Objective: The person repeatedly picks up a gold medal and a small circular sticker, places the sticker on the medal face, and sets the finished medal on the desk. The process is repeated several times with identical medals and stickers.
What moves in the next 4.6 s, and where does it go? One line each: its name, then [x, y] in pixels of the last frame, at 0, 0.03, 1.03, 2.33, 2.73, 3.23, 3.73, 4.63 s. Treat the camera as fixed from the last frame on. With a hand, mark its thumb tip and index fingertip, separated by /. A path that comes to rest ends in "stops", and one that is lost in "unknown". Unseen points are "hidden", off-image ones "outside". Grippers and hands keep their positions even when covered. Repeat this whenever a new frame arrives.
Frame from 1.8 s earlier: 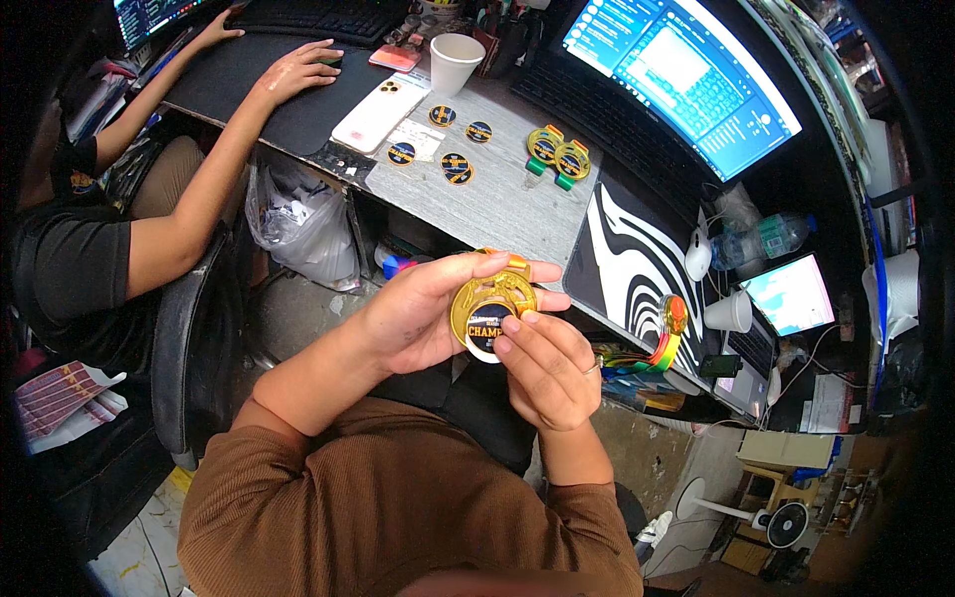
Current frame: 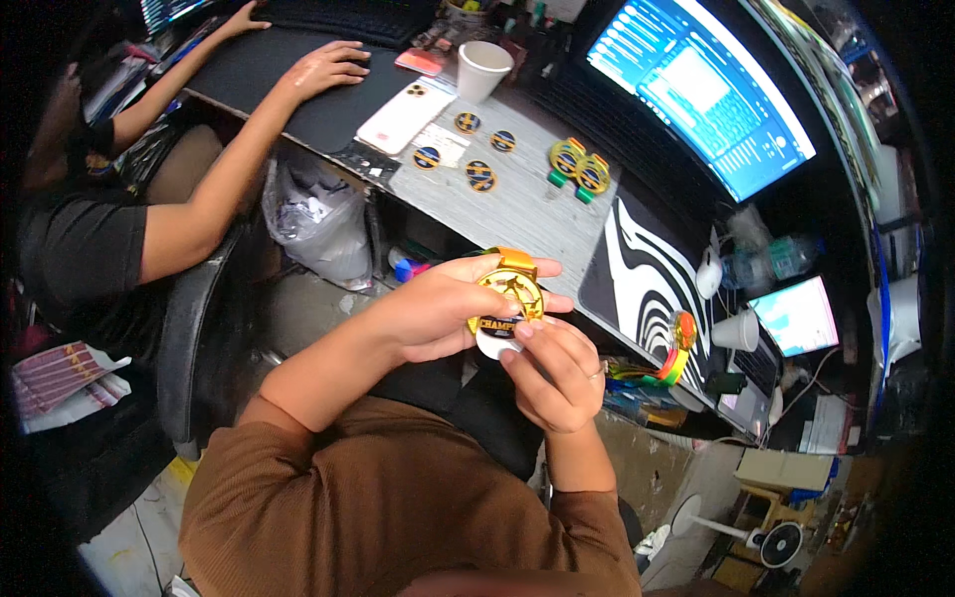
gold medal with rainbow ribbon: [507, 300] [504, 297] [452, 279] [483, 307] [487, 328] [507, 369] [517, 394] [518, 398]
round dark champion sticker: [497, 322] [495, 318] [453, 288] [483, 319] [483, 343] [505, 379] [513, 405] [512, 410]
left hand: [522, 307]/[553, 270] [514, 301]/[546, 265] [433, 223]/[485, 242] [455, 234]/[515, 262] [462, 253]/[524, 287] [467, 307]/[541, 329] [482, 362]/[550, 369] [483, 357]/[549, 370]
right hand: [507, 358]/[507, 355] [505, 358]/[503, 356] [505, 283]/[528, 262] [469, 372]/[484, 339] [479, 367]/[501, 327] [527, 392]/[545, 350] [541, 388]/[555, 371] [535, 394]/[553, 374]

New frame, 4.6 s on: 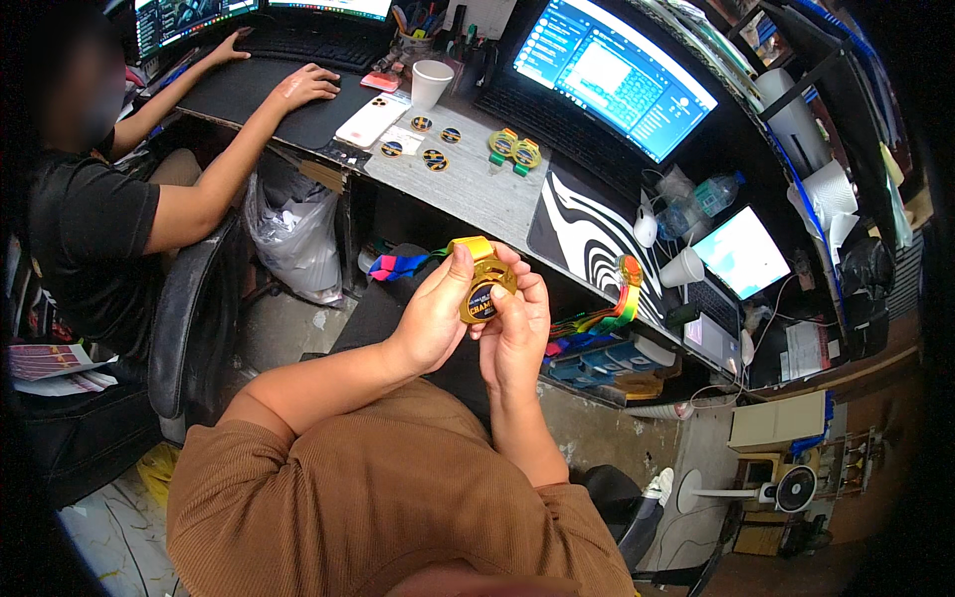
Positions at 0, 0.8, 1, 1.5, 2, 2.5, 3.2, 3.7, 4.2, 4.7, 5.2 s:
gold medal with rainbow ribbon: [486, 288] [486, 287] [477, 288] [467, 296] [471, 300] [474, 293] [468, 292] [468, 271] [458, 270] [465, 292] [468, 296]
round dark champion sticker: [483, 300] [480, 294] [474, 296] [463, 306] [467, 309] [470, 301] [464, 301] [465, 278] [461, 278] [466, 300] [466, 303]
left hand: [453, 242]/[507, 257] [465, 237]/[508, 259] [463, 231]/[507, 260] [466, 233]/[502, 270] [476, 243]/[507, 267] [469, 236]/[507, 258] [461, 239]/[497, 269] [462, 221]/[501, 249] [421, 231]/[466, 236] [427, 249]/[479, 260] [434, 262]/[482, 269]
right hand: [500, 285]/[512, 272] [466, 301]/[500, 272] [464, 306]/[495, 275] [488, 309]/[500, 238] [470, 327]/[472, 234] [464, 309]/[480, 228] [452, 309]/[479, 232] [488, 281]/[482, 255] [458, 298]/[477, 260] [454, 308]/[487, 275] [479, 290]/[483, 279]

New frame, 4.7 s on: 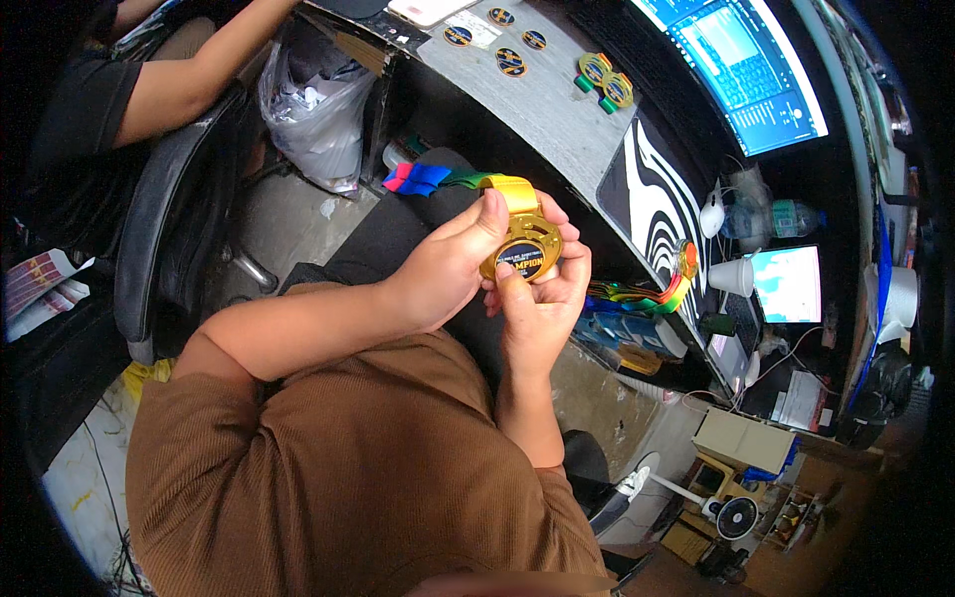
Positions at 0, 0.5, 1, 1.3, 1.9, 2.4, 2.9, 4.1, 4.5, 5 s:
gold medal with rainbow ribbon: [522, 249] [526, 257] [518, 243] [518, 242] [525, 260] [525, 257] [518, 236] [537, 257] [504, 258] [442, 334]
round dark champion sticker: [521, 260] [519, 265] [519, 254] [519, 253] [525, 270] [522, 268] [517, 249] [532, 267] [494, 270] hidden
left hand: [490, 184]/[553, 214] [496, 205]/[553, 226] [481, 175]/[546, 198] [480, 178]/[546, 200] [495, 237]/[553, 243] [486, 201]/[552, 220] [488, 151]/[560, 185] [513, 183]/[580, 222] [516, 161]/[560, 236] [453, 307]/[445, 319]
right hand: [500, 263]/[551, 230] [539, 251]/[546, 236] [536, 261]/[539, 229] [534, 263]/[535, 228] [548, 259]/[543, 230] [546, 260]/[537, 242] [601, 265]/[569, 264] [526, 280]/[568, 246] [599, 264]/[543, 234] [786, 212]/[777, 205]

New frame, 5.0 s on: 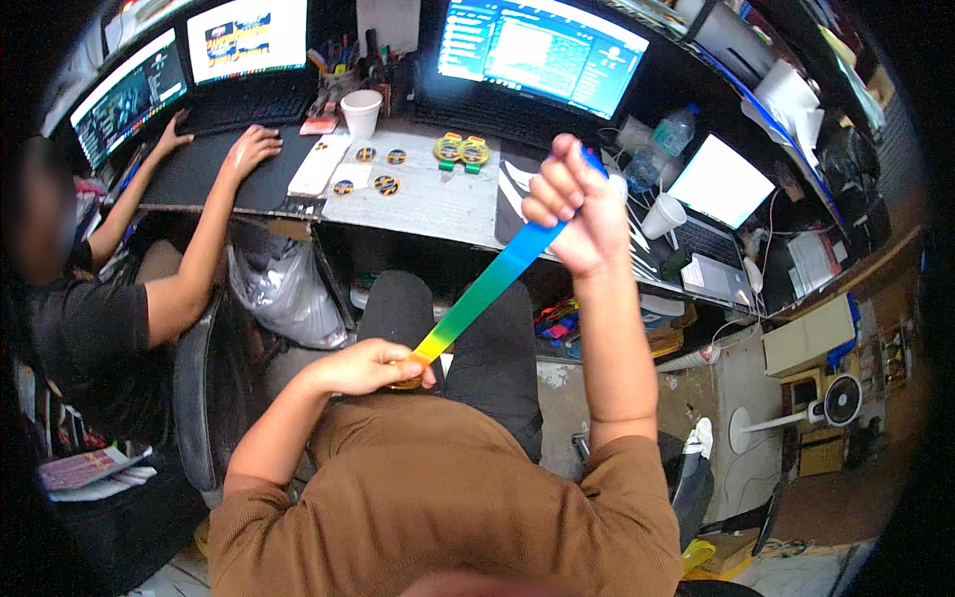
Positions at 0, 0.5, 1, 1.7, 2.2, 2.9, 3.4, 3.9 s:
gold medal with rainbow ribbon: [406, 381] [487, 391] [417, 421] [416, 406] [415, 397] [439, 402] [437, 387] [426, 372]
left hand: [423, 370]/[429, 384] [502, 298]/[543, 279] [520, 330]/[524, 344] [507, 310]/[501, 343] [495, 329]/[486, 362] [474, 307]/[473, 346] [455, 278]/[464, 311] [479, 296]/[491, 302]
right hand: [580, 145]/[561, 149] [602, 102]/[529, 113] [601, 290]/[587, 272] [495, 291]/[508, 284] [481, 304]/[502, 288] [484, 309]/[495, 301] [486, 312]/[490, 305] [484, 318]/[479, 319]

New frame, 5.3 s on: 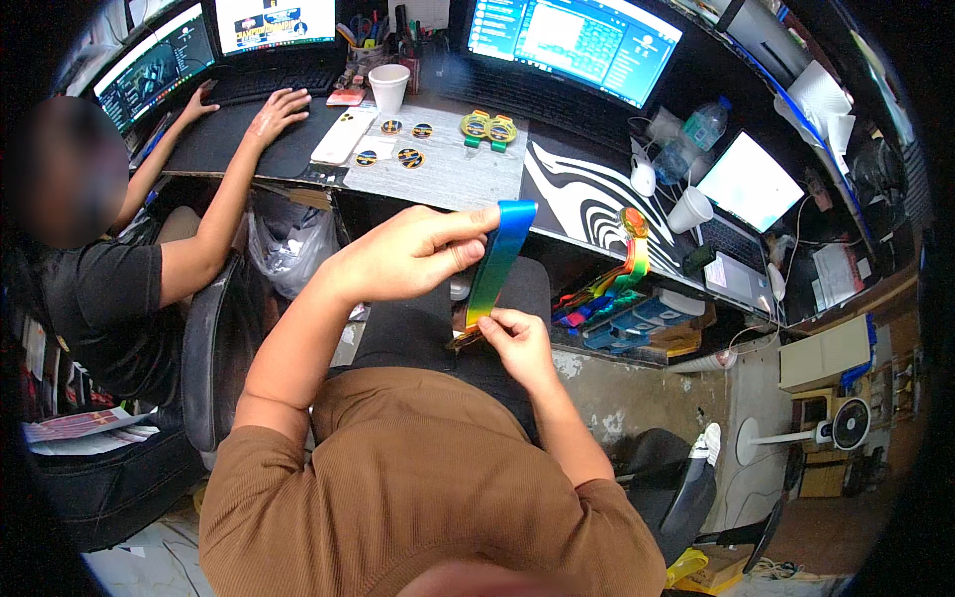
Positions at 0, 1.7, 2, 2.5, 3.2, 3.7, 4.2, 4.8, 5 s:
gold medal with rainbow ribbon: [466, 337] [514, 329] [504, 307] [505, 276] [530, 140] [525, 139] stops
round dark champion sticker: hidden [511, 342] [502, 318] [502, 286] [528, 143] [524, 141] stops
left hand: [482, 253]/[504, 217] [490, 348]/[521, 301] [487, 324]/[512, 271] [493, 296]/[513, 257] [539, 195]/[534, 170] [544, 186]/[531, 163] [545, 184]/[530, 162] [537, 210]/[528, 183] [544, 242]/[543, 211]
right hand: [483, 321]/[476, 321] [549, 298]/[540, 277] [529, 307]/[538, 260] [519, 273]/[536, 246] [536, 146]/[548, 143] [531, 143]/[538, 138] [528, 142]/[537, 141] [604, 167]/[612, 169] [626, 229]/[644, 217]

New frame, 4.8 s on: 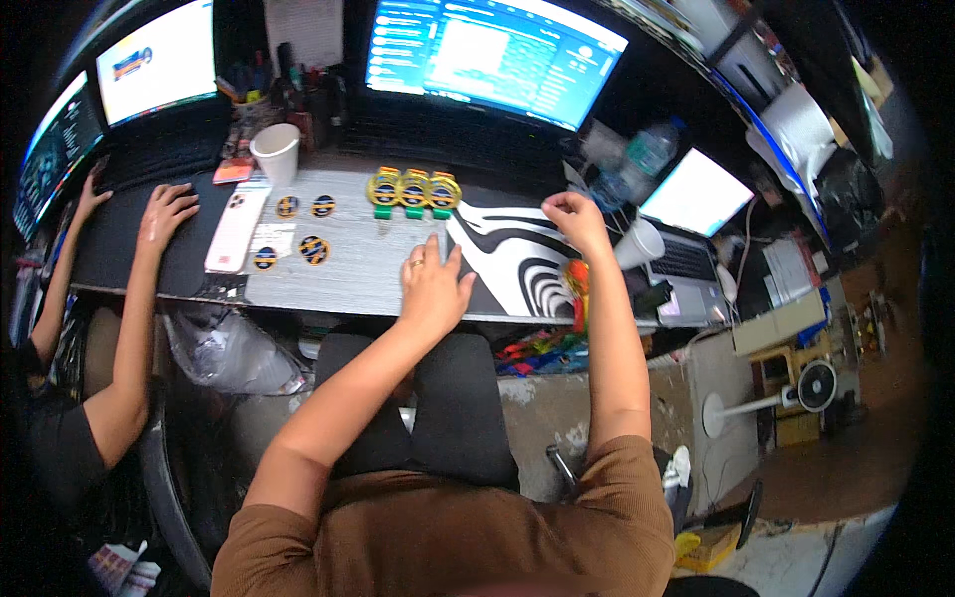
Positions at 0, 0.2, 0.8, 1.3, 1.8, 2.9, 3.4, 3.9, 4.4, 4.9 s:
gold medal with rainbow ribbon: [576, 275] [578, 274] [585, 277] [493, 334] [342, 418] [312, 336] [319, 341] [326, 345] [350, 389] [347, 367]
round dark champion sticker: [322, 206] [322, 206] [322, 206] [322, 206] [326, 205] [385, 320] [393, 328] [393, 328] [388, 352] [391, 345]
left hand: [468, 278]/[454, 247] [482, 322]/[476, 286] [468, 367]/[469, 333] [425, 340]/[503, 393] [314, 355]/[363, 329] [361, 326]/[351, 300] unknown
right hand: [539, 211]/[547, 209] [568, 274]/[586, 255] [590, 273]/[601, 272] [521, 334]/[528, 319] [326, 199]/[340, 180] [376, 316]/[380, 279] [388, 320]/[387, 294] [387, 320]/[388, 297] [391, 339]/[397, 326] [387, 339]/[396, 322]

